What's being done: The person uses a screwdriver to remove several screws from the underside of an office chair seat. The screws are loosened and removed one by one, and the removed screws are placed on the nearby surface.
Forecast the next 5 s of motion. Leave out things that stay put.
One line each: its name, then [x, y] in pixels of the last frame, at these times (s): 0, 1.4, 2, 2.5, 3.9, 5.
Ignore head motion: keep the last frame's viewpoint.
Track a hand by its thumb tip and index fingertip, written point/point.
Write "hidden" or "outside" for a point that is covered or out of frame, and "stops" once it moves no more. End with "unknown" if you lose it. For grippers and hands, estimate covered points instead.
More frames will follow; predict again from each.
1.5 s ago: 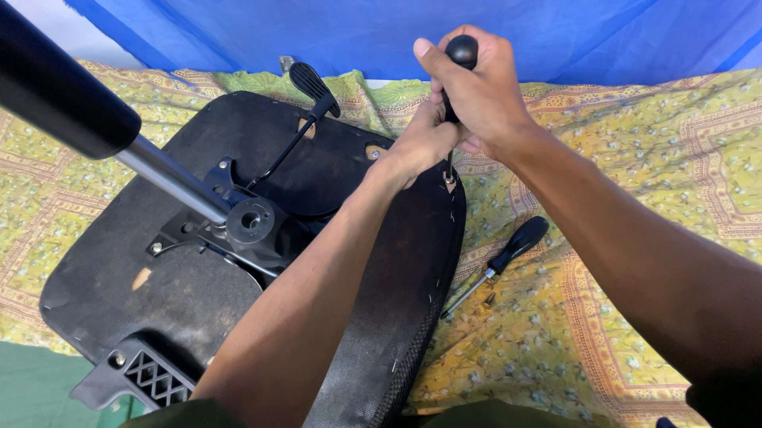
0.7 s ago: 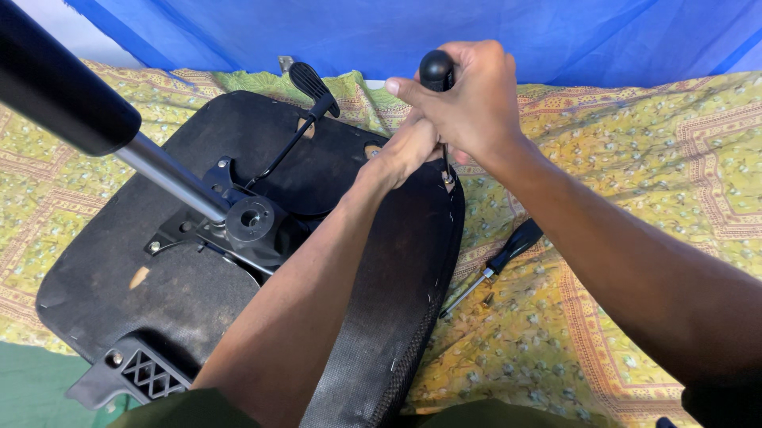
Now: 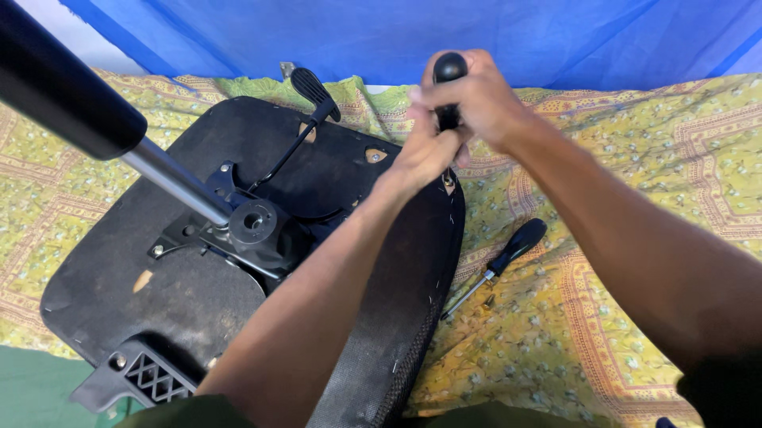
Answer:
black-handled flathead screwdriver: [448, 117] [462, 113] [465, 115] [455, 109] stops
left hand: [468, 125]/[462, 122] [480, 134]/[482, 139] [477, 136]/[466, 118] [477, 129]/[468, 102] [462, 130]/[465, 123] [474, 128]/[468, 113]
right hand: [418, 88]/[432, 93] [426, 68]/[455, 90] [433, 44]/[458, 85] [425, 54]/[440, 73] [417, 90]/[433, 68] [419, 55]/[437, 88]

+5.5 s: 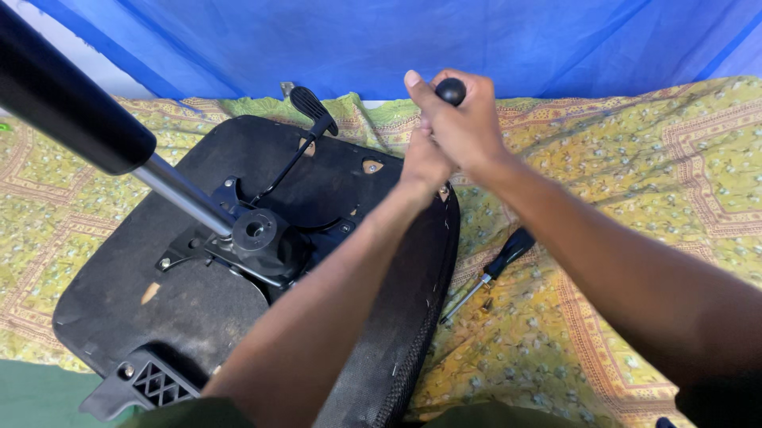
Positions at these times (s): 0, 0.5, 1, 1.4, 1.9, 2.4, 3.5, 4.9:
black-handled flathead screwdriver: [448, 119] [436, 124] [436, 124] [423, 102] [435, 127] [435, 107] [436, 110] [431, 130]
left hand: [465, 141]/[450, 132] [459, 135]/[446, 131] [455, 134]/[447, 133] [452, 129]/[437, 133] [456, 143]/[456, 147] [458, 134]/[459, 135] [463, 138]/[436, 133] [458, 139]/[437, 118]
right hand: [406, 83]/[426, 115] [393, 80]/[413, 106] [392, 94]/[417, 117] [379, 96]/[400, 95] [386, 101]/[420, 120] [384, 79]/[414, 97] [397, 74]/[414, 95] [391, 90]/[413, 105]

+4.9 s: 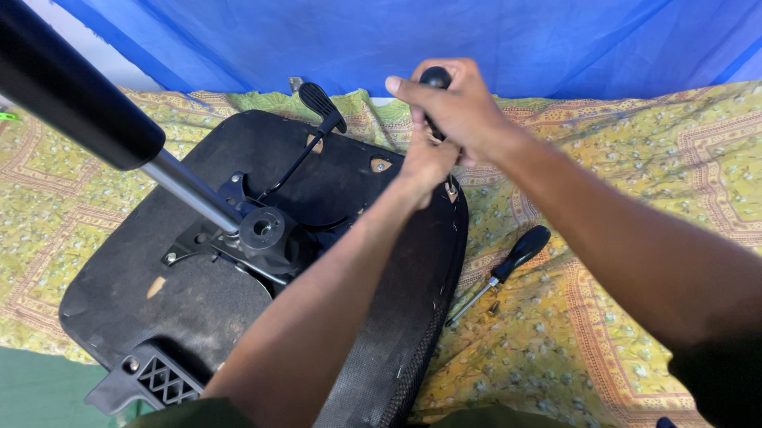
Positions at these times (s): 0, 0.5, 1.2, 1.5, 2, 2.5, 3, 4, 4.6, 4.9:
black-handled flathead screwdriver: [436, 127] [448, 128] [472, 125] [537, 208] [562, 237] [572, 249] [560, 246] stops
screwdriver with ribbed black handle: [502, 271] [502, 271] [502, 271] [502, 271] [526, 252] [524, 232] [484, 134] [445, 112] [447, 107] [443, 116]
left hand: [463, 136]/[441, 115] [470, 151]/[475, 158] [493, 144]/[471, 142] [489, 179]/[481, 174] [540, 268]/[515, 236] [517, 253]/[510, 240] [486, 146]/[475, 111] [457, 127]/[443, 111] [446, 124]/[441, 127] [458, 130]/[458, 123]
right hand: [396, 86]/[418, 101] [403, 98]/[430, 113] [434, 67]/[447, 91] [492, 167]/[496, 175] [530, 203]/[549, 196] [542, 191]/[562, 174] [484, 131]/[492, 109] [433, 118]/[430, 87] [416, 108]/[434, 64] [403, 67]/[423, 90]

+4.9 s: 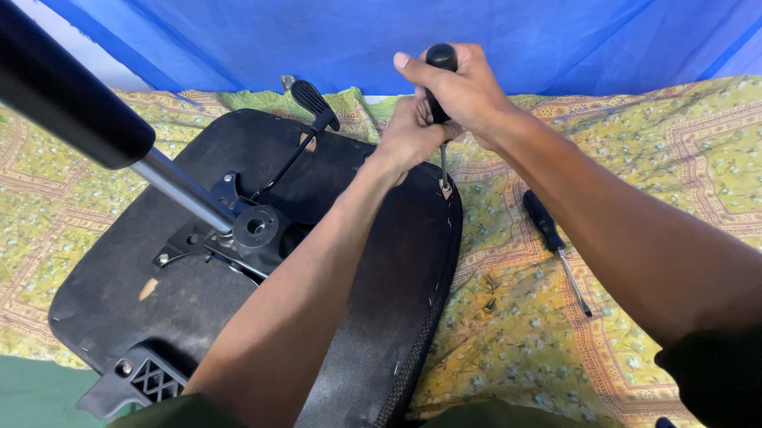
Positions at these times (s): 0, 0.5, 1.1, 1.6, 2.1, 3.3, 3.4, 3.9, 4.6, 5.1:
screwdriver with ribbed black handle: [441, 113] [448, 114] [440, 117] [439, 90] [451, 114] [445, 116] [445, 113] [438, 86] [450, 106] [452, 113]
left hand: [455, 128]/[455, 121] [469, 121]/[477, 114] [469, 122]/[466, 128] [465, 121]/[459, 122] [474, 131]/[474, 137] [471, 122]/[456, 123] [484, 122]/[473, 127] [471, 109]/[454, 103] [471, 114]/[461, 117] [482, 135]/[472, 135]
right hand: [400, 65]/[420, 88] [411, 38]/[432, 78] [399, 29]/[424, 75] [390, 45]/[410, 61] [406, 54]/[436, 81] [418, 60]/[457, 60] [424, 70]/[450, 79] [421, 73]/[447, 48] [435, 72]/[461, 62] [435, 82]/[441, 84]

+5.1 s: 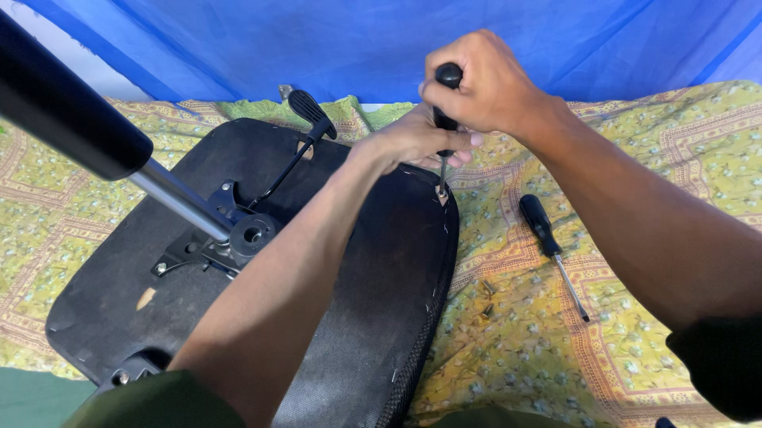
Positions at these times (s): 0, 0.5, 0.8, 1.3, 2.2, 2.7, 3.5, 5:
screwdriver with ribbed black handle: [445, 121] [437, 96] [441, 123] [431, 98] [429, 98] [438, 127] [443, 126] [451, 120]
left hand: [477, 142]/[467, 142] [455, 127]/[440, 115] [473, 143]/[457, 149] [456, 131]/[434, 130] [462, 128]/[451, 123] [468, 136]/[456, 157] [467, 129]/[454, 130] [475, 132]/[457, 132]
right hand: [429, 91]/[435, 93] [420, 85]/[446, 76] [429, 99]/[432, 94] [416, 93]/[436, 78] [392, 73]/[432, 77] [395, 100]/[410, 112] [404, 77]/[426, 101] [415, 75]/[433, 98]

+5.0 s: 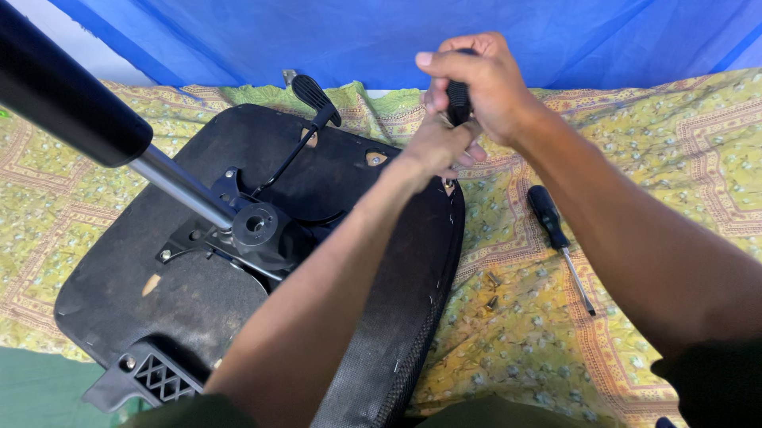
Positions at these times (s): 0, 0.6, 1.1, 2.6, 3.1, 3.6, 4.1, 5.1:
screwdriver with ribbed black handle: [458, 109] [463, 112] [450, 111] [450, 115] [450, 116] [443, 106] [449, 121] [447, 113]
left hand: [482, 122]/[463, 122] [488, 129]/[471, 132] [480, 113]/[470, 139] [470, 114]/[452, 125] [486, 130]/[470, 149] [471, 124]/[468, 141] [478, 127]/[463, 117] [472, 126]/[464, 138]
right hand: [422, 61]/[441, 85] [429, 46]/[459, 87] [428, 73]/[474, 86] [421, 74]/[464, 73] [430, 99]/[439, 101] [400, 65]/[423, 80] [416, 109]/[430, 106] [416, 56]/[430, 69]

